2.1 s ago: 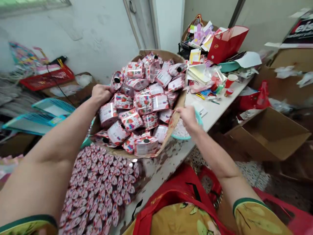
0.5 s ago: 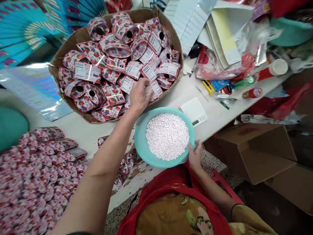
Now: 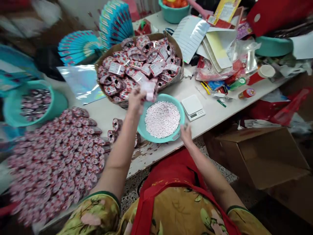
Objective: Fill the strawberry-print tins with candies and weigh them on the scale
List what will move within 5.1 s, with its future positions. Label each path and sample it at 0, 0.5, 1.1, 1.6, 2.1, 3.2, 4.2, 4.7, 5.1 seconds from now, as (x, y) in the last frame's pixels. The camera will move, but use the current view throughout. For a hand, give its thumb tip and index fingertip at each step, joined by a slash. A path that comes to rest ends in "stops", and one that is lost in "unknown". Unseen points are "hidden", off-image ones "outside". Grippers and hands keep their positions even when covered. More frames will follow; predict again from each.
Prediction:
strawberry-print tin: (148, 91) (193, 121) (189, 116) (167, 117) (167, 113) (167, 111) (196, 99) (194, 100) (193, 101)
strawberry-print tin: hidden hidden hidden hidden hidden hidden hidden (188, 97) (181, 128)
left hand: (147, 91)/(145, 87) (177, 122)/(174, 115) (167, 116)/(164, 116) (160, 106)/(160, 111) (158, 100)/(159, 107) (157, 93)/(160, 103) (172, 71)/(171, 68) (180, 92)/(175, 88) (174, 114)/(171, 115)
right hand: (181, 125)/(184, 122) (189, 127)/(189, 121) (185, 119)/(184, 113) (168, 123)/(167, 118) (167, 119)/(167, 115) (165, 116)/(164, 111) (193, 101)/(195, 97) (188, 102)/(188, 92) (182, 133)/(179, 126)

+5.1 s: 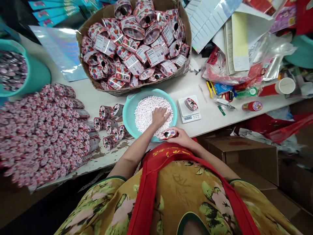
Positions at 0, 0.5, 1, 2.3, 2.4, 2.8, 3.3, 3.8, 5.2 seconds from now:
strawberry-print tin: (191, 104) (191, 104) (191, 104) (191, 104) (191, 104) (191, 104) (191, 104) (194, 105) (190, 111)
strawberry-print tin: (168, 134) (162, 118) (158, 115) (160, 117) (160, 117) (160, 117) (163, 122) (215, 117) (212, 116)
left hand: (168, 112)/(165, 112) (149, 107)/(150, 109) (146, 98)/(146, 106) (142, 95)/(148, 107) (143, 95)/(149, 107) (154, 98)/(153, 109) (156, 111)/(155, 109) (195, 109)/(197, 104) (153, 115)/(149, 108)
right hand: (168, 141)/(167, 131) (162, 123)/(159, 116) (155, 118)/(155, 113) (155, 121)/(156, 115) (155, 122)/(156, 115) (155, 123)/(155, 117) (161, 128)/(160, 119) (212, 118)/(218, 115) (184, 115)/(190, 108)

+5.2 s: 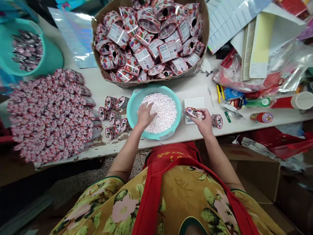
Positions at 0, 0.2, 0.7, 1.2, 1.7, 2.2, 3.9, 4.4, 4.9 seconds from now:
strawberry-print tin: (195, 114) (198, 108) (197, 108) (197, 108) (197, 108) (200, 109) (128, 111) stops
left hand: (157, 113)/(154, 105) (157, 111)/(155, 106) (181, 124)/(177, 116) (184, 118)/(181, 114) (170, 119)/(169, 118) (200, 110)/(203, 111) (152, 103)/(146, 95) (102, 99)/(92, 95) (153, 114)/(151, 112)
right hand: (189, 117)/(195, 111) (195, 111)/(201, 106) (211, 137)/(213, 136) (216, 137)/(217, 137) (214, 136)/(215, 136) (220, 137)/(220, 137) (217, 108)/(219, 104) (217, 101)/(217, 100) unknown

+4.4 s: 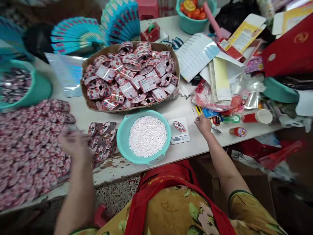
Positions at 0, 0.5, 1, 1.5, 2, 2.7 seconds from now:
strawberry-print tin: (179, 126) (179, 126) (179, 126) (179, 125) (161, 137) (143, 134)
left hand: (80, 129)/(69, 126) (135, 137)/(134, 135) (157, 140)/(155, 141) (149, 133)/(148, 134) (155, 136)/(155, 134) (135, 138)/(137, 138)

